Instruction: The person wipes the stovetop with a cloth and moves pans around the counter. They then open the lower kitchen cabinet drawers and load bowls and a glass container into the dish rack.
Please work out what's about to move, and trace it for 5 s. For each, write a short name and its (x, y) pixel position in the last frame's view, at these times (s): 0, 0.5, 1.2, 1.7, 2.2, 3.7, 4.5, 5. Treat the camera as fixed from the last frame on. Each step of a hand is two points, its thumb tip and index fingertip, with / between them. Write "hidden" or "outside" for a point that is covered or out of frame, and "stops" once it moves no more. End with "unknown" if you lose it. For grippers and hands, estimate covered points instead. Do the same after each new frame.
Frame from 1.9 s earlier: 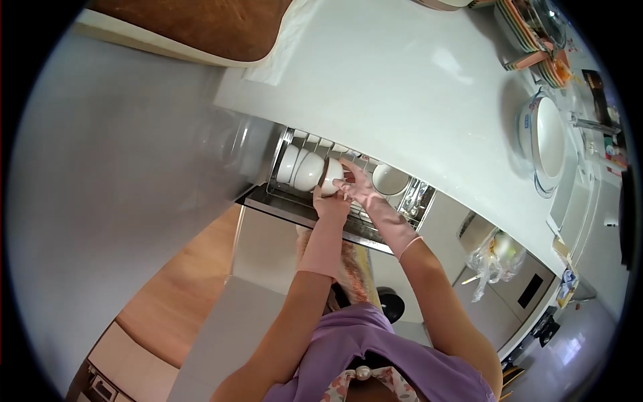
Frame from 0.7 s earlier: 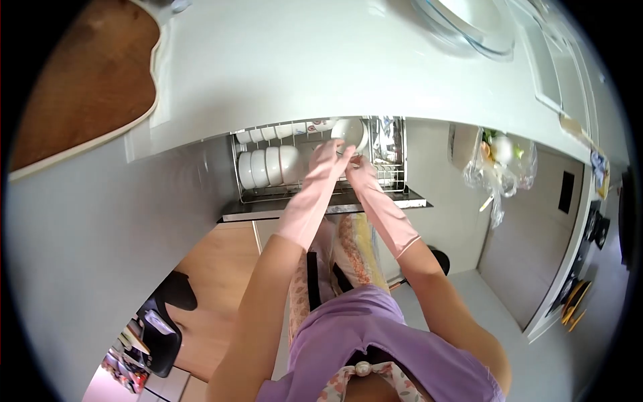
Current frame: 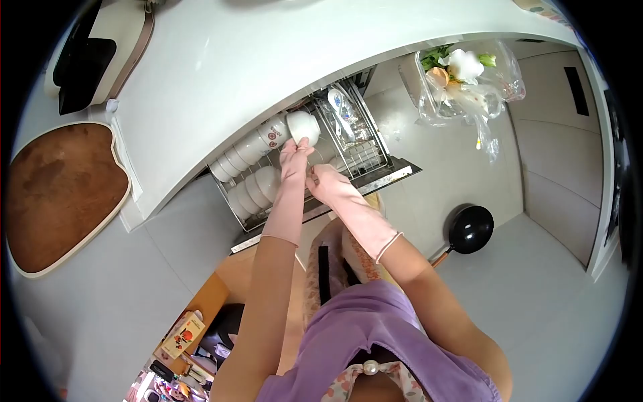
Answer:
small white bowl: (303, 128) (298, 126) (296, 138) hidden hidden (287, 132) (280, 135) (280, 135)
left hand: (305, 138)/(305, 135) (300, 137)/(300, 132) (297, 144)/(296, 140) (303, 147)/(299, 135) (301, 139)/(301, 134) (282, 129)/(269, 118) (287, 159)/(247, 139) (262, 257)/(242, 242)
right hand: (310, 179)/(315, 176) (308, 157)/(307, 147) (301, 102)/(304, 99) (300, 95)/(300, 94) (291, 116)/(300, 111) (275, 138)/(296, 115) (307, 174)/(313, 150) outside

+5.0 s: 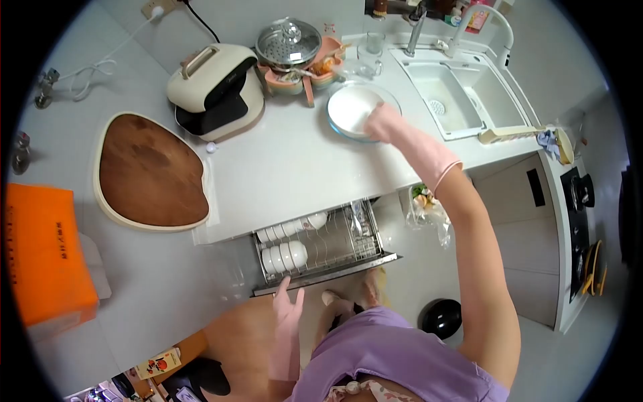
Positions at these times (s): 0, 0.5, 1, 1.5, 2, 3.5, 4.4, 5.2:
large white bowl with pink flowers: (354, 109) (433, 69) (464, 93) (408, 225) (320, 251) (309, 241) hidden hidden
clear glass container: (366, 114) (366, 114) (366, 114) (366, 114) (366, 114) (366, 114) (364, 113) (485, 81)
left hand: (299, 291)/(287, 280) (341, 271)/(328, 263) (339, 284)/(326, 278) (333, 277)/(319, 250) (320, 265)/(319, 265) (289, 262)/(288, 261) (280, 258)/(282, 255) (359, 224)/(358, 221)
right hand: (377, 134)/(374, 130) (446, 94)/(454, 98) (465, 97)/(466, 89) (483, 216)/(467, 206) (310, 239)/(300, 233) (345, 274)/(341, 274) (363, 146)/(363, 136) (501, 85)/(497, 86)

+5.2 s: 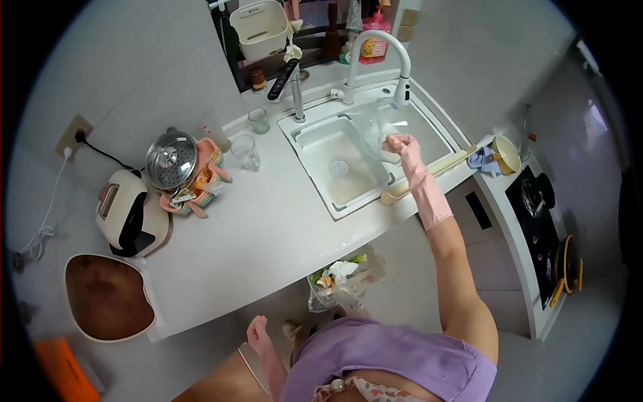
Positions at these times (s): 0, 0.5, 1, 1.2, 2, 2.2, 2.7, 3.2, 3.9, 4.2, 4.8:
clear glass container: (380, 131) (390, 134) (395, 154) (376, 212) (293, 338) (301, 337) (284, 339) (255, 339) (259, 327) (252, 327) hidden
dish rack drawer with plate slots: hidden hidden hidden (246, 302) (246, 302) (245, 300) (254, 308) (258, 317) (258, 321) (260, 322) (253, 304)
left hand: (257, 322)/(258, 318) (259, 330)/(260, 327) (242, 349)/(241, 344) (230, 361)/(231, 357) (239, 299)/(243, 295) (245, 297)/(245, 294) (253, 314)/(260, 310) (272, 338)/(276, 336) (272, 347)/(272, 345) (270, 347)/(270, 341) (250, 313)/(253, 311)
right hand: (392, 137)/(389, 138) (404, 141)/(398, 146) (420, 172)/(419, 182) (411, 261)/(408, 261) (307, 352)/(308, 353) (315, 352)/(314, 354) (296, 355)/(305, 353) (271, 343)/(268, 344) (267, 330)/(266, 330) (272, 337)/(261, 333) (293, 364)/(292, 354)

